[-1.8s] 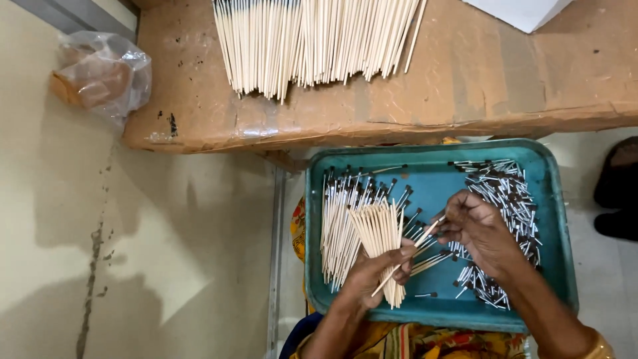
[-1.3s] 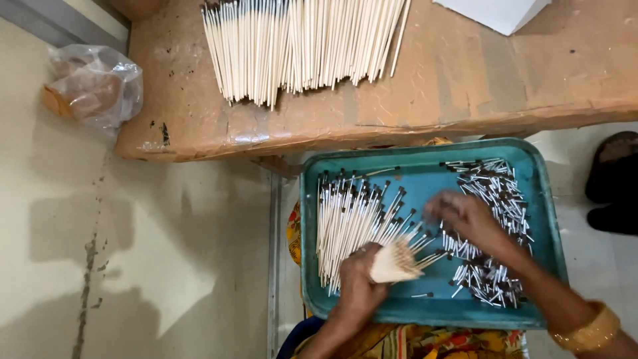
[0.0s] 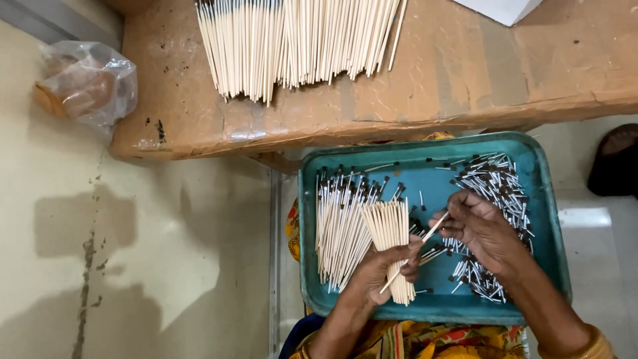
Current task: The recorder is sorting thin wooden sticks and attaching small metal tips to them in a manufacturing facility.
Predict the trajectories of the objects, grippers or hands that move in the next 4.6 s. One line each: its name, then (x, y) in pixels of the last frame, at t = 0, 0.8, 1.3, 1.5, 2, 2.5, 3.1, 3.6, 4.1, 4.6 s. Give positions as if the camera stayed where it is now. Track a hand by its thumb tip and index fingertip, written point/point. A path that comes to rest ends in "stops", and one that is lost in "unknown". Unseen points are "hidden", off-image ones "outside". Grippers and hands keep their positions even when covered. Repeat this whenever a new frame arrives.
bundle of wooden sticks: (391, 244) (353, 239) (379, 240) (380, 241) (399, 255) (352, 241) (374, 241) (362, 248) (360, 241) (382, 251)
wooden brush stick: hidden hidden hidden hidden hidden hidden (400, 249) (400, 279) stops
wooden brush stick: hidden hidden hidden hidden hidden hidden hidden hidden (385, 240) (401, 240)
left hand: (413, 248)/(418, 241) (374, 251)/(372, 247) (400, 247)/(396, 236) (406, 246)/(407, 239) (405, 262)/(408, 249) (373, 252)/(371, 251) (399, 243)/(400, 237) (375, 261)/(375, 248) (380, 245)/(381, 236) (394, 258)/(395, 242)
right hand: (455, 206)/(452, 207) (421, 199)/(425, 191) (448, 201)/(443, 198) (455, 198)/(447, 201) (441, 213)/(439, 220) (442, 178)/(441, 171) (449, 198)/(444, 199) (426, 186)/(421, 183) (424, 189)/(421, 189) (427, 208)/(428, 212)

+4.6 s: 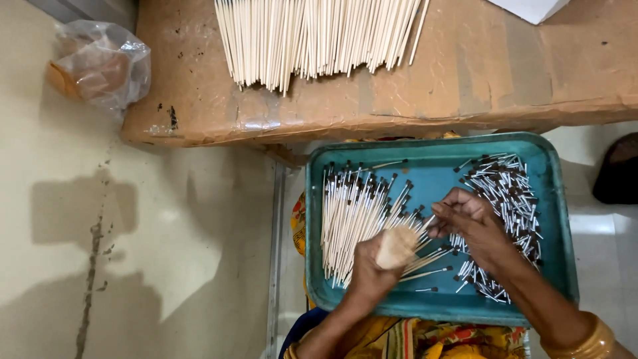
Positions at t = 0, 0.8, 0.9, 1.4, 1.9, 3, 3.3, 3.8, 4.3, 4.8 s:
bundle of wooden sticks: (395, 249) (373, 246) (365, 244) (354, 245) (395, 252) (383, 242) (397, 245) (355, 246) (379, 239) (384, 242)
wooden brush stick: hidden hidden hidden hidden hidden (407, 255) (417, 250) (388, 243) hidden hidden
left hand: (407, 257)/(409, 241) (384, 261)/(384, 248) (383, 260)/(382, 250) (375, 252)/(374, 246) (385, 274)/(388, 249) (409, 249)/(407, 244) (417, 256)/(409, 249) (375, 255)/(372, 253) (403, 240)/(403, 235) (411, 245)/(412, 241)
right hand: (440, 208)/(440, 212) (475, 216)/(466, 200) (473, 217)/(453, 200) (435, 274)/(421, 242) (467, 219)/(452, 204) (460, 213)/(456, 209) (450, 221)/(451, 224) (427, 175)/(424, 168) (454, 195)/(450, 192) (462, 206)/(459, 208)

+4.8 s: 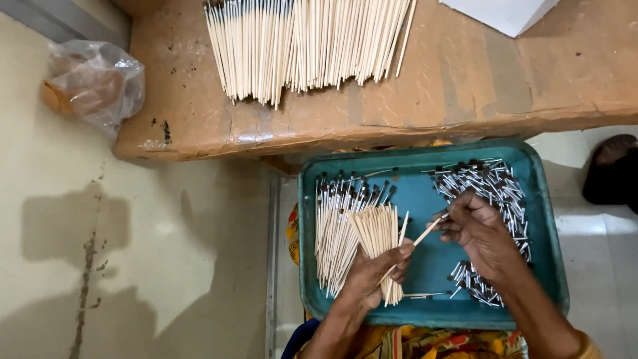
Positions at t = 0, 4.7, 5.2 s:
right hand: (455, 209)/(453, 210) (446, 203)/(445, 189) (445, 199)/(441, 187)

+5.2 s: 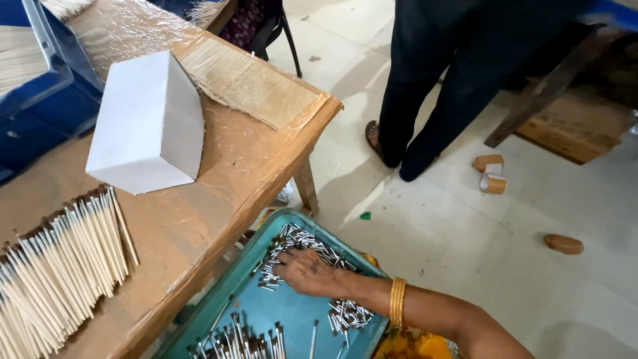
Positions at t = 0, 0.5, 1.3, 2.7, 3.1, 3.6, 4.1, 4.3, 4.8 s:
right hand: (291, 279)/(281, 274) (278, 271)/(275, 267) (268, 312)/(270, 311) (259, 317)/(261, 319) (261, 319)/(267, 318) (264, 278)/(258, 274) (258, 284)/(242, 283) (256, 283)/(248, 280) (263, 307)/(267, 309)

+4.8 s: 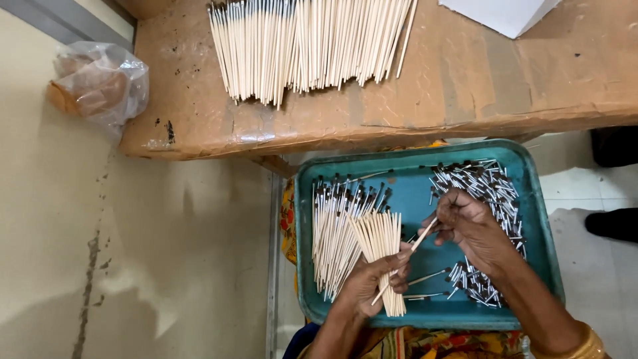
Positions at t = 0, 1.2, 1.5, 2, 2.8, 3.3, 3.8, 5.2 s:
bundle of wooden sticks: (383, 253) (375, 250) (377, 252) (362, 258) (385, 254) (379, 254) (349, 259) (380, 249)
left hand: (402, 256)/(406, 248) (397, 250)/(400, 246) (404, 261)/(401, 255) (379, 267)/(372, 257) (407, 258)/(411, 248) (406, 263)/(407, 254) (366, 268)/(367, 267) (402, 249)/(401, 247)
right hand: (444, 209)/(443, 213) (436, 212)/(429, 213) (432, 227)/(429, 233) (420, 192)/(427, 201) (450, 215)/(444, 216) (436, 226)/(435, 231) (429, 179)/(430, 176) (445, 207)/(443, 214)

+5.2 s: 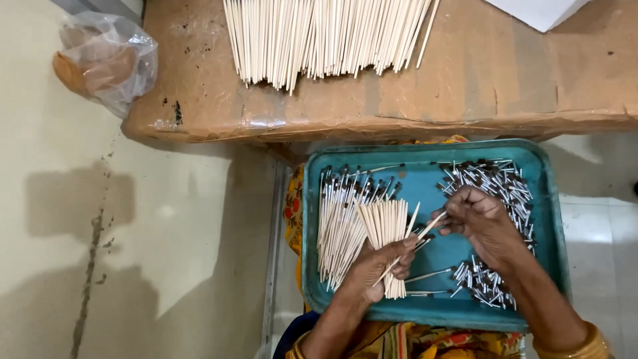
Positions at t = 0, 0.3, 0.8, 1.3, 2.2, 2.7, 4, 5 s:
bundle of wooden sticks: (388, 240) (413, 275) (360, 238) (385, 241) (350, 256) (364, 244) (371, 244) (356, 240)
left hand: (410, 242)/(409, 240) (409, 275)/(410, 255) (379, 245)/(369, 233) (408, 246)/(413, 238) (366, 257)/(367, 255) (386, 246)/(385, 238) (394, 246)/(393, 243) (375, 246)/(372, 240)
right hand: (455, 203)/(453, 210) (433, 228)/(439, 235) (461, 185)/(457, 175) (461, 200)/(454, 204) (444, 174)/(441, 170) (430, 180)/(434, 173) (439, 197)/(434, 197) (427, 182)/(421, 170)

